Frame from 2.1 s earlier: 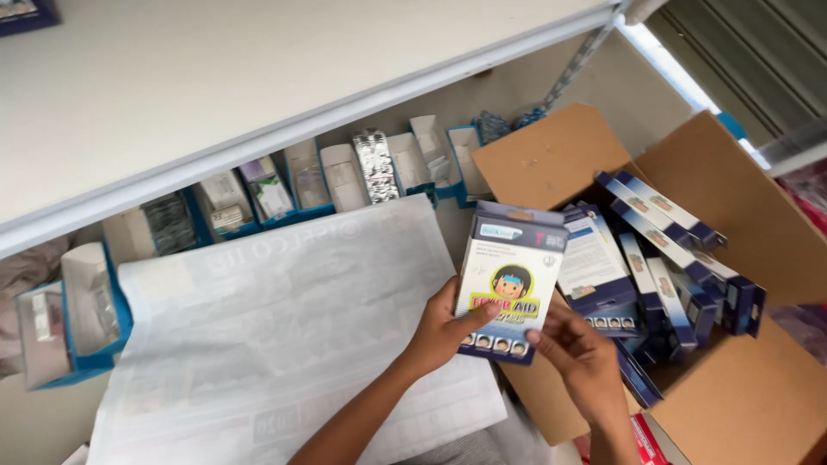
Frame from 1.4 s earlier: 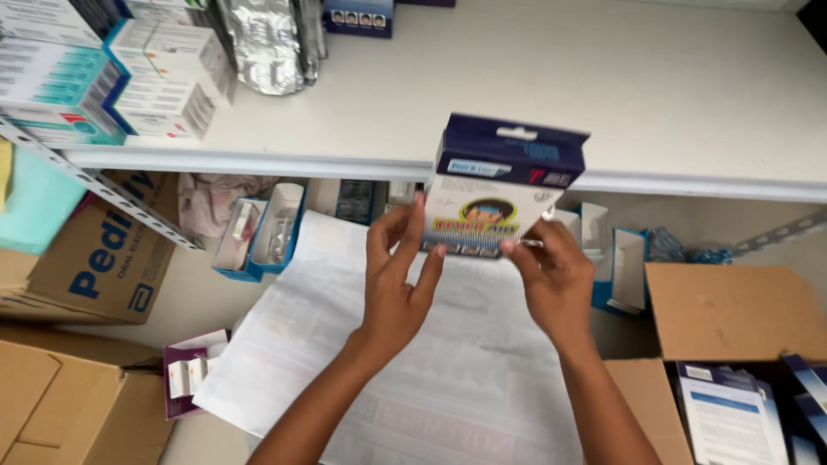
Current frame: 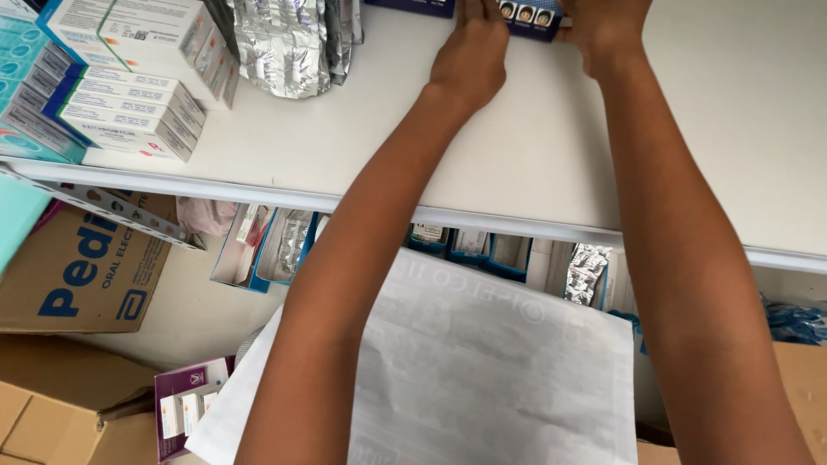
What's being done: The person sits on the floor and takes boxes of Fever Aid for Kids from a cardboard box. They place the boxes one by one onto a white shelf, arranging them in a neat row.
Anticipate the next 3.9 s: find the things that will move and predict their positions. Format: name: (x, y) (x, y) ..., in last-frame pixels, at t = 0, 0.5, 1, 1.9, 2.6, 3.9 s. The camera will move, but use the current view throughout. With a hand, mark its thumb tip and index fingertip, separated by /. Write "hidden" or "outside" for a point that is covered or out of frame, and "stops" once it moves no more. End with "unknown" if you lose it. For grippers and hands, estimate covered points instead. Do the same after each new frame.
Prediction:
Fever Aid for Kids box: (527, 13) (513, 7) outside hidden hidden hidden
left hand: (482, 50)/outside (506, 57)/(500, 19) (514, 45)/(502, 12) (500, 99)/(495, 89) (615, 421)/(627, 387) outside

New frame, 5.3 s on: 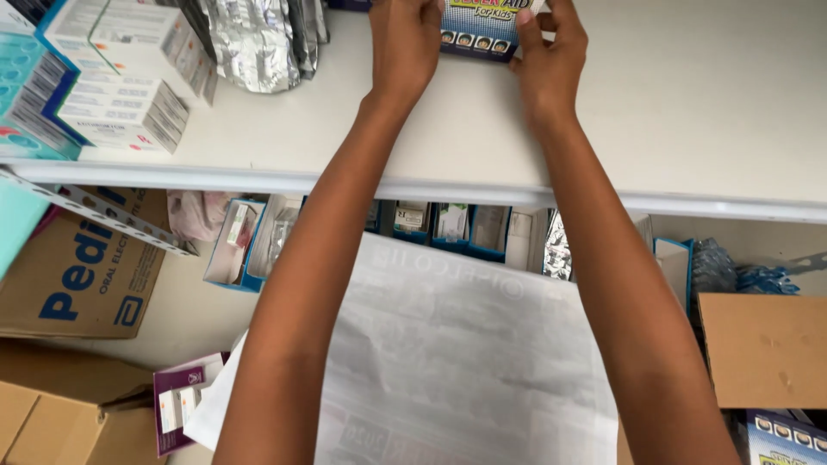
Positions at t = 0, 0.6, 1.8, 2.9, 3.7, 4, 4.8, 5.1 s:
Fever Aid for Kids box: (483, 21) outside outside outside stops
Fever Aid for Kids box: (788, 442) (788, 442) (788, 442) (788, 442) (788, 442) (788, 442) outside outside
left hand: outside/(436, 3) (433, 35)/outside (449, 47)/(428, 2) (448, 98)/(445, 78) (543, 448)/(560, 428) outside outside outside
right hand: (524, 8)/outside (501, 13)/outside outside (494, 350)/(511, 294) outside/(667, 457) outside outside outside

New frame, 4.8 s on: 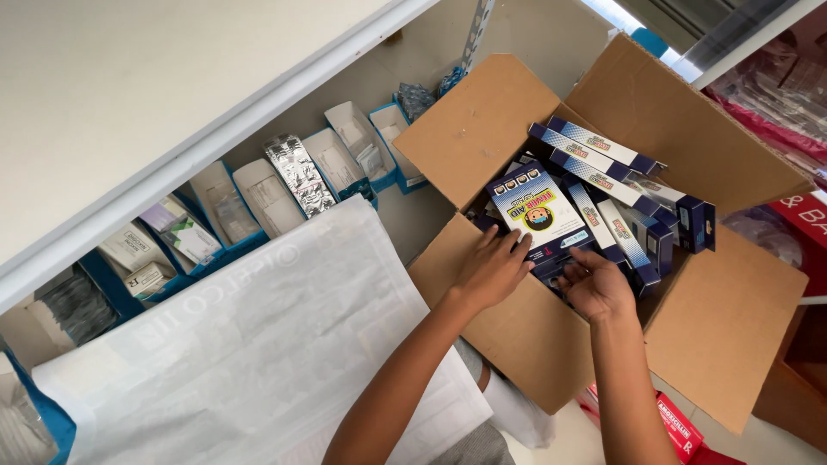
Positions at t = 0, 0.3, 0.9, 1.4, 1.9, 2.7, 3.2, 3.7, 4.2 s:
Fever Aid for Kids box: (539, 214) (537, 214) (509, 260) (401, 286) (310, 250) outside outside outside outside
left hand: (531, 265)/(526, 236) (526, 267)/(526, 245) (467, 257)/(471, 219) (375, 313)/(364, 296) (250, 302)/(217, 265) outside outside outside outside
right hand: (578, 251)/(578, 252) (561, 236)/(564, 234) (520, 278)/(531, 246) (429, 295)/(438, 265) (334, 284)/(382, 210) outside outside outside outside

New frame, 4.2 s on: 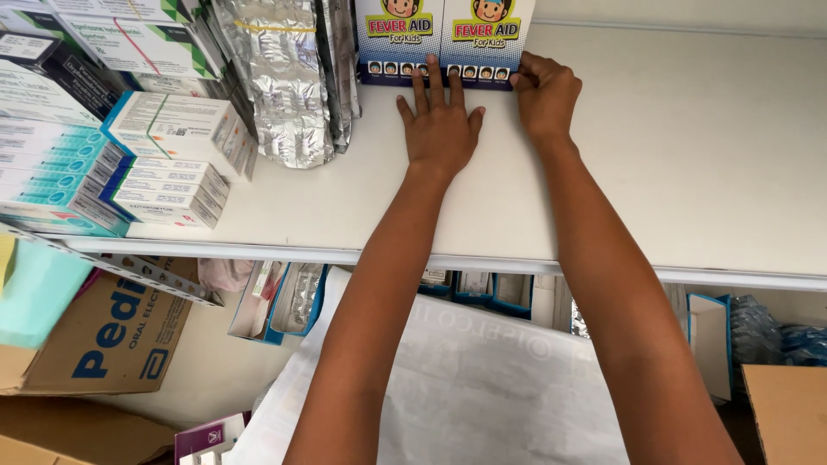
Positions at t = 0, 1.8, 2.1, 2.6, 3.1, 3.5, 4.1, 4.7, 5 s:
right hand: (516, 75)/(519, 53) outside outside outside outside outside outside outside outside

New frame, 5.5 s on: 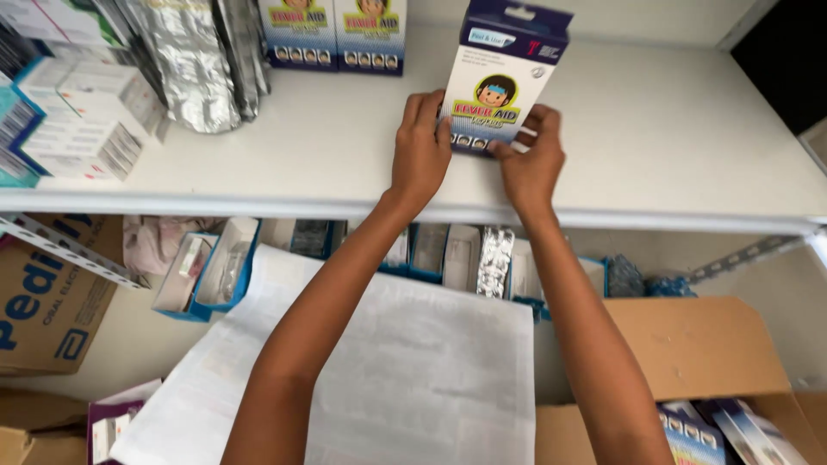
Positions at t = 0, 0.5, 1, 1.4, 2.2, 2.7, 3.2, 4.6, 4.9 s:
Fever Aid for Kids box: (498, 84) (490, 23) outside outside (465, 8) stops
Fever Aid for Kids box: outside outside outside outside outside outside outside (706, 464) (669, 357)
left hand: (448, 118)/(444, 91) (450, 109)/(446, 73) (456, 119)/(453, 89) (453, 120)/(451, 93) (456, 112)/(452, 89) (492, 168)/(483, 165) outside outside/(673, 440) (623, 361)/(628, 344)
right hand: (495, 142)/(527, 109) (493, 92)/(517, 52) (469, 58)/(485, 24) (476, 47)/(480, 32) (495, 67)/(509, 48) (624, 328)/(615, 316) outside outside (706, 441)/(745, 418)

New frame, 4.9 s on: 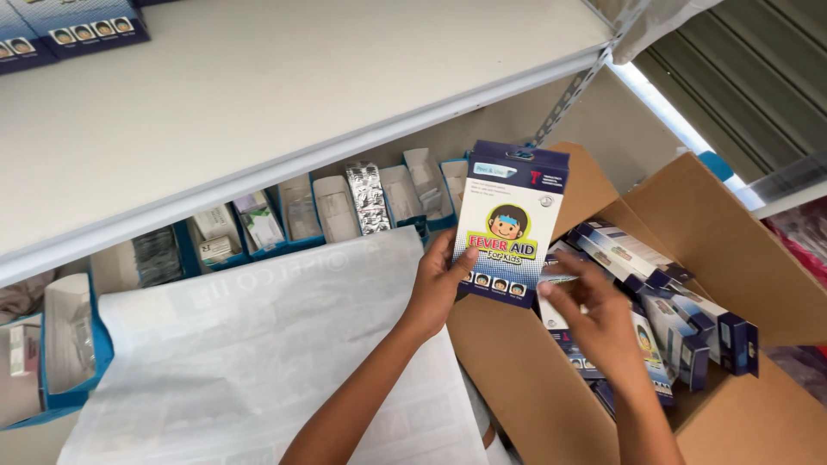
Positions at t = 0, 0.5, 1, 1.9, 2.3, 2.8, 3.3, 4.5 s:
Fever Aid for Kids box: (508, 226) (402, 123) outside outside outside outside outside hidden
left hand: (475, 248)/(477, 230) (383, 198)/(341, 143) (244, 74)/(155, 18) (250, 58)/(200, 33) (252, 57)/(200, 27) (247, 58)/(195, 9) (245, 61)/(198, 21) (454, 230)/(452, 200)
right hand: (550, 282)/(570, 249) (436, 175)/(443, 154) (260, 42)/(267, 30) outside outside outside outside (624, 333)/(636, 319)

